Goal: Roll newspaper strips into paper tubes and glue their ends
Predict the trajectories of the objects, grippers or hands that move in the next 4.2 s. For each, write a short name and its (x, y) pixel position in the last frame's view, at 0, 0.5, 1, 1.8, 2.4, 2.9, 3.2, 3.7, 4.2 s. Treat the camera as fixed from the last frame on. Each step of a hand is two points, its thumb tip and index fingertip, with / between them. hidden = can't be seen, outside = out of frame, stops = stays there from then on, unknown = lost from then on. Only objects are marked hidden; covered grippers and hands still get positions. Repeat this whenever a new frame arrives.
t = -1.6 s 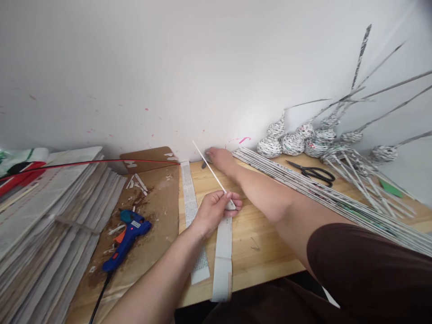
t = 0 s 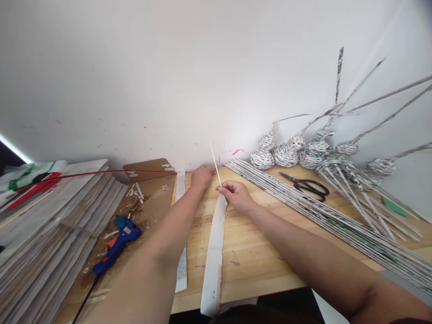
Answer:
partly rolled newspaper strip: (219, 219) (217, 223) (214, 235) (207, 235) (206, 239) (206, 240) (208, 242) (208, 243) (210, 245)
left hand: (213, 169)/(212, 170) (204, 161)/(205, 163) (224, 206)/(224, 199) (225, 210)/(225, 208) (225, 209)/(226, 210) (226, 209)/(226, 211) (228, 211)/(230, 214) (229, 215)/(230, 215) (231, 216)/(232, 220)
right hand: (218, 188)/(220, 192) (217, 189)/(218, 192) (215, 198)/(217, 201) (215, 202)/(216, 199) (215, 200)/(217, 199) (217, 198)/(213, 201) (217, 199)/(217, 202) (216, 202)/(220, 205) (216, 204)/(221, 204)

